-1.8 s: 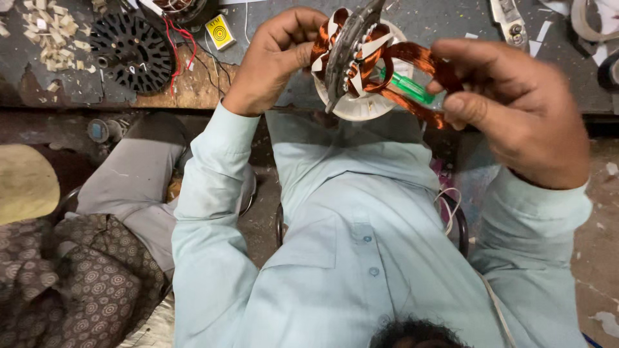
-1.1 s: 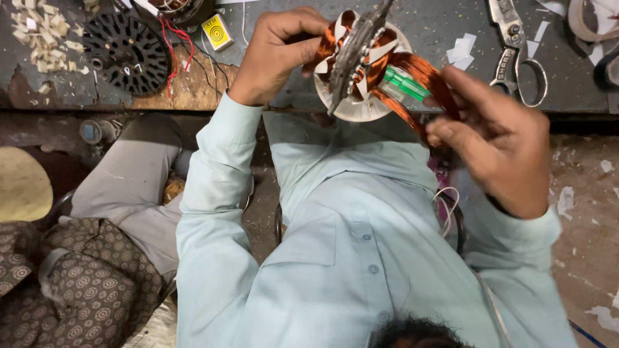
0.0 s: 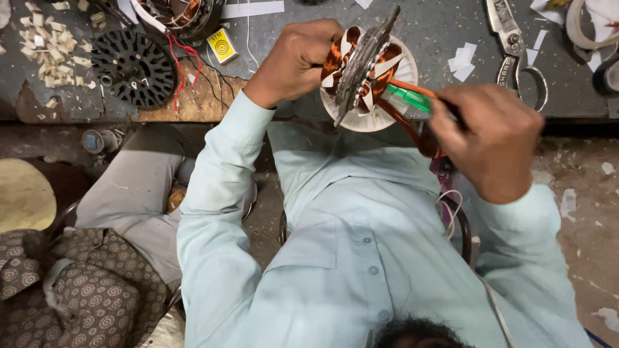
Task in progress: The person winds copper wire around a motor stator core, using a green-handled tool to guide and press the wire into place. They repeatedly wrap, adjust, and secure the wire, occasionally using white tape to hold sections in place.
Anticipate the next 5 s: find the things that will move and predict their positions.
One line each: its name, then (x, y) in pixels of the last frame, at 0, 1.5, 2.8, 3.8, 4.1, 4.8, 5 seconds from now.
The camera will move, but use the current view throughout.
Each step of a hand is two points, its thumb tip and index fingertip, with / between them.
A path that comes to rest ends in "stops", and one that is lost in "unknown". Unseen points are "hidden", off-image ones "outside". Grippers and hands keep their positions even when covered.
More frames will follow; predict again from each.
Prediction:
motor stator core: (364, 66) (347, 70) (347, 74) (350, 73) (348, 73) (353, 68) (357, 67)
copper wire coil: (414, 116) (393, 118) (382, 117) (383, 119) (436, 113) stops
left hand: (343, 68)/(335, 61) (330, 65)/(319, 59) (331, 71)/(326, 61) (339, 71)/(332, 57) (346, 72)/(341, 53) stops
right hand: (440, 104)/(449, 101) (390, 82)/(399, 80) (392, 83)/(396, 84) (391, 85)/(395, 81) (512, 65)/(505, 55) (528, 73)/(533, 61) (513, 77)/(533, 50)

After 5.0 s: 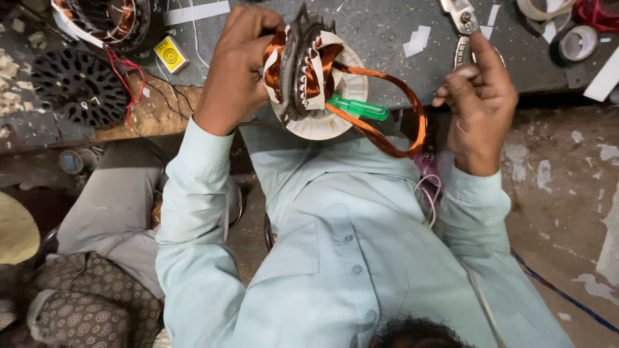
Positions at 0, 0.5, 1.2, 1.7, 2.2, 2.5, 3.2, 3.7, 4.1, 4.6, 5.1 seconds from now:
copper wire coil: (387, 109) (387, 109) (387, 109) (387, 109) (387, 109) (387, 109) (373, 111) (366, 137) (369, 138) (378, 112) (378, 112)
small white insulation paper piece: hidden (440, 68) (438, 175) (437, 148) (437, 124) (437, 111) (380, 73) hidden hidden hidden hidden
left hand: (291, 70)/(284, 52) (294, 66)/(286, 49) (288, 67)/(287, 46) (290, 70)/(284, 49) (286, 67)/(281, 52) (282, 66)/(278, 50) (281, 68)/(274, 52) (281, 70)/(272, 54) (278, 68)/(269, 56) (273, 67)/(274, 56) (269, 66)/(281, 52)
right hand: (454, 66)/(469, 37) (444, 59)/(448, 31) (445, 183)/(449, 159) (436, 307)/(426, 309) (442, 299)/(433, 300) (447, 121)/(447, 103) (392, 82)/(390, 73) (333, 71)/(337, 70) (335, 80)/(335, 71) (372, 120)/(355, 99) (454, 322)/(458, 316)

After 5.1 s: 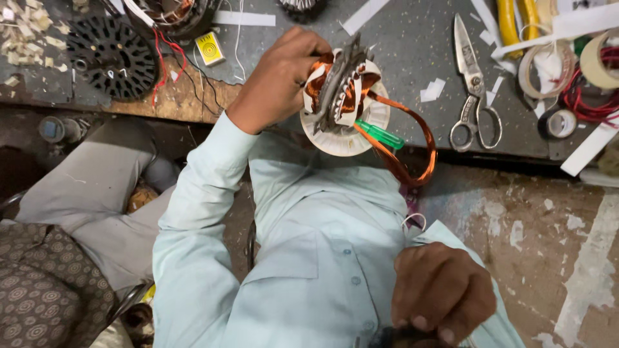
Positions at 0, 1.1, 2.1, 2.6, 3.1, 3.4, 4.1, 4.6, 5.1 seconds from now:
motor stator core: (339, 85) (343, 81) (342, 83) (341, 84) (336, 85) (341, 89) (337, 82) (350, 86) (362, 91)
copper wire coil: (403, 138) (403, 138) (403, 138) (403, 138) (389, 161) (392, 169) (396, 158) (400, 171) (397, 173)
left hand: (314, 77)/(329, 68) (321, 78)/(330, 68) (330, 79)/(339, 63) (328, 79)/(330, 64) (306, 83)/(320, 69) (286, 112)/(311, 84) (292, 93)/(316, 83) (315, 102)/(317, 90) (323, 94)/(321, 92)
right hand: (441, 338)/(446, 331) (430, 251)/(406, 227) (608, 148)/(527, 89) (510, 94)/(506, 91) (393, 114)/(377, 96) (380, 118)/(378, 97) (397, 121)/(390, 102) (376, 125)/(369, 116) (381, 119)/(373, 116)

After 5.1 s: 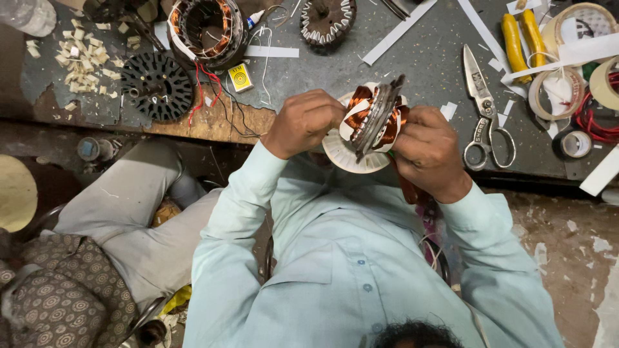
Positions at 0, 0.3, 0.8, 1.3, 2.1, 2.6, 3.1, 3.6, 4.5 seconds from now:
motor stator core: (374, 117) (375, 115) (371, 114) (368, 110) (350, 121) stops
copper wire coil: (408, 189) (407, 190) (398, 116) (413, 164) (409, 163) (418, 159) (428, 171) (415, 161) (407, 169)
left hand: (340, 120)/(338, 118) (337, 125)/(337, 120) (338, 127)/(312, 61) (366, 132)/(353, 52) (327, 166)/(311, 81) (409, 174)/(427, 152) (414, 169)/(429, 148) (417, 167)/(420, 150) (411, 165)/(400, 154)
right hand: (392, 141)/(384, 137) (393, 150)/(384, 139) (391, 153)/(382, 142) (412, 152)/(414, 124) (445, 173)/(444, 157) (452, 174)/(452, 157) (449, 179)/(446, 162) (443, 179)/(440, 162) (437, 180)/(435, 164)

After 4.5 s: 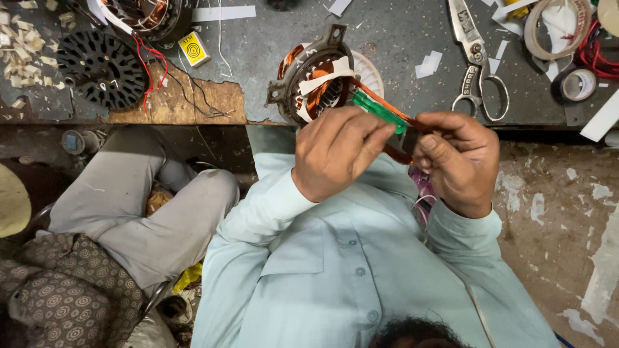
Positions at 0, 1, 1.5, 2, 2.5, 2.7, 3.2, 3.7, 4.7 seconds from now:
copper wire coil: (395, 126) (389, 111) (365, 110) (379, 132) (368, 132) (362, 119) (369, 134) (325, 131) (374, 116)
left hand: (396, 127)/(381, 117) (399, 150)/(402, 128) (410, 168)/(418, 150) (359, 172)/(352, 160) (354, 169)/(348, 159) (350, 161)/(342, 152) (347, 171)/(340, 160) (304, 164)/(302, 134) (298, 115)/(265, 21)
right hand: (427, 139)/(425, 119) (437, 144)/(433, 119) (404, 158)/(413, 133) (376, 159)/(378, 150) (401, 130)/(387, 120) (404, 122)/(399, 107) (349, 172)/(338, 151) (339, 165)/(329, 149) (404, 165)/(384, 159)

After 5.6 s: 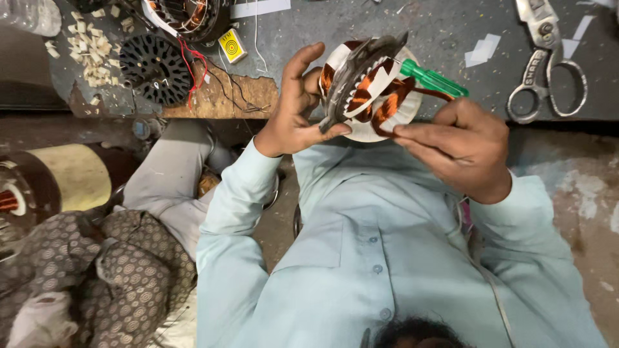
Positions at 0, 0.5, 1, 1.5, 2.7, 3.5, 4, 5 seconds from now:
motor stator core: (360, 83) (356, 83) (370, 87) (380, 88) (370, 89) (366, 85) (354, 83) (371, 71)
copper wire coil: (399, 108) (403, 93) (420, 90) (429, 86) (412, 91) (409, 86) stops
left hand: (344, 133)/(315, 47) (302, 86)/(307, 56) (358, 97)/(363, 85) (351, 88)/(352, 77) (346, 94)/(358, 73) (339, 92)/(351, 71) (311, 78)/(328, 57) (380, 166)/(383, 146)
right hand: (404, 144)/(408, 127) (394, 112)/(404, 108) (397, 114)/(403, 114) (407, 111)/(409, 103) (396, 111)/(401, 104) (403, 108)/(407, 107) (441, 107)/(439, 91) (394, 162)/(399, 145)

